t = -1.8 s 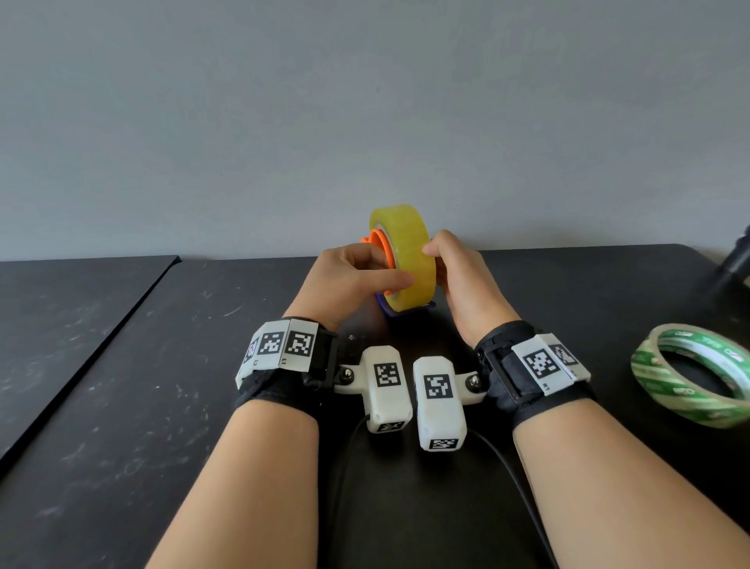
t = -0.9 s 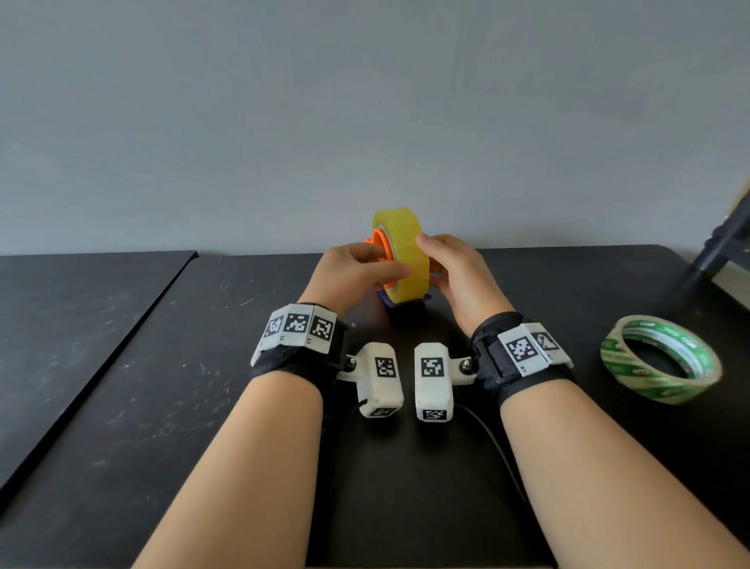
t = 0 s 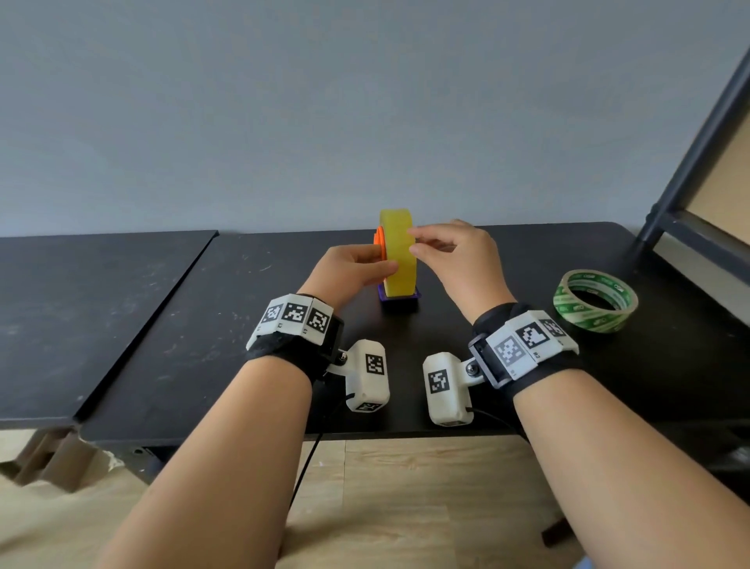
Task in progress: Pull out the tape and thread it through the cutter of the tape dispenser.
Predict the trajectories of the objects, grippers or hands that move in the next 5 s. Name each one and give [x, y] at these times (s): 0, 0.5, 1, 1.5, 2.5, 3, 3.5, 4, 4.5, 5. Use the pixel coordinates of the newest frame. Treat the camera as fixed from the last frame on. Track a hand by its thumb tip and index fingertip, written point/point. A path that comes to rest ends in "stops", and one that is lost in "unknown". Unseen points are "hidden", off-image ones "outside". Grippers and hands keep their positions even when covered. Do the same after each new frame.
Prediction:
left hand: [397, 266]/[402, 253] [397, 273]/[405, 259] [385, 284]/[391, 262] [377, 236]/[384, 250] [389, 279]/[397, 276] [406, 270]/[404, 275] [418, 258]/[416, 256] [420, 256]/[417, 261] [418, 246]/[408, 260] [421, 244]/[405, 265]
right hand: [414, 244]/[408, 229] [414, 240]/[410, 244] [423, 231]/[416, 234] [422, 239]/[414, 242] [425, 220]/[417, 222] [426, 217]/[421, 219] [436, 219]/[423, 220] [420, 227]/[417, 221] [444, 220]/[438, 228] [460, 232]/[446, 242]

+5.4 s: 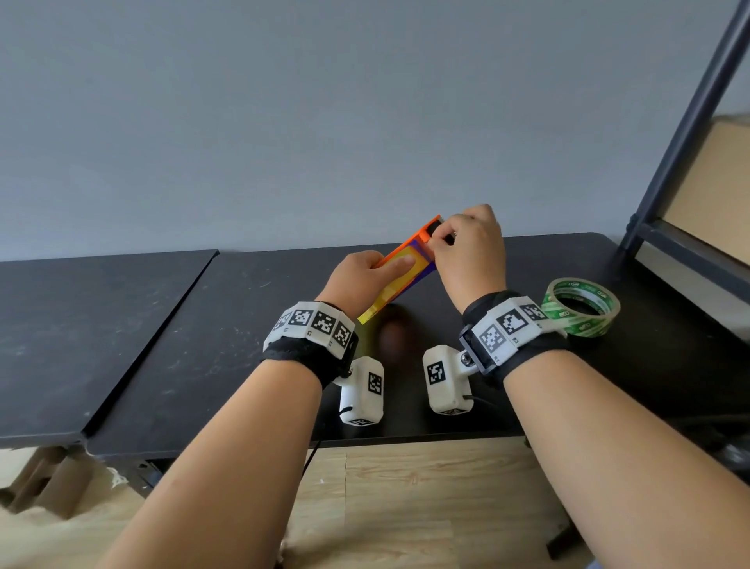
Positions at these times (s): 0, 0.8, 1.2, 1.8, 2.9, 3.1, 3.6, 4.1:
orange and blue tape dispenser with yellow tape: [398, 272] [397, 275] [406, 268] [407, 264] [399, 269] [395, 270] [389, 273] [382, 273]
left hand: [409, 253]/[391, 278] [405, 245]/[388, 275] [423, 286]/[402, 247] [408, 271]/[393, 250] [401, 278]/[394, 245] [397, 278]/[389, 243] [393, 278]/[392, 247] [385, 280]/[382, 241]
right hand: [444, 237]/[436, 244] [446, 225]/[441, 231] [439, 228]/[438, 234] [455, 220]/[446, 225] [449, 225]/[443, 229] [440, 227]/[434, 230] [427, 240]/[426, 241] [421, 242]/[409, 250]

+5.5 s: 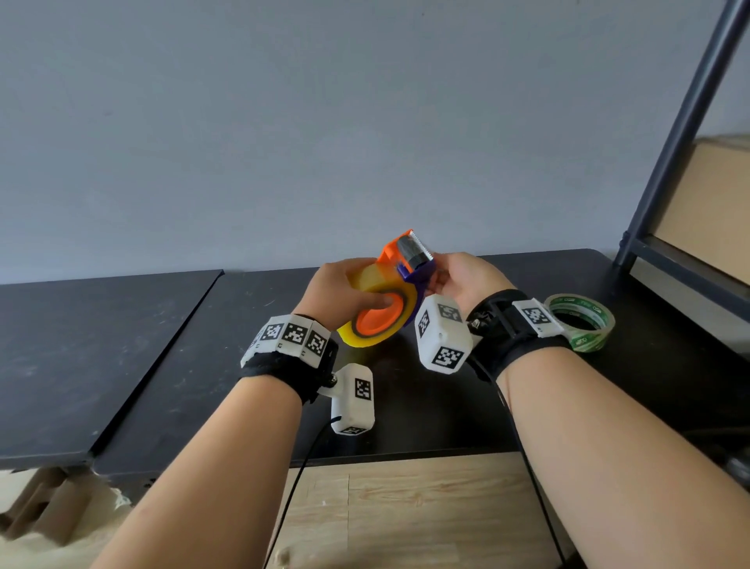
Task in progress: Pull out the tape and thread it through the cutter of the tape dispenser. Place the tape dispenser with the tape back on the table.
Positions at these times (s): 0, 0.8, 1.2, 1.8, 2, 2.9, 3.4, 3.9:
orange and blue tape dispenser with yellow tape: [384, 293] [404, 301] [407, 285] [409, 283] [400, 289] [398, 296] [408, 296] [409, 293]
green and white tape roll: [578, 323] [578, 323] [578, 323] [578, 323] [578, 323] [578, 323] [587, 320] [514, 308]
left hand: [393, 301]/[385, 263] [400, 310]/[408, 275] [394, 285]/[392, 244] [366, 300]/[349, 264] [366, 317]/[355, 288] [339, 311]/[338, 287] [406, 303]/[410, 272] [421, 299]/[418, 277]
right hand: [416, 258]/[411, 265] [441, 300]/[417, 290] [454, 311]/[430, 292] [440, 287]/[431, 264] [431, 290]/[421, 271] [441, 290]/[425, 264] [538, 309]/[544, 290] [512, 306]/[496, 298]

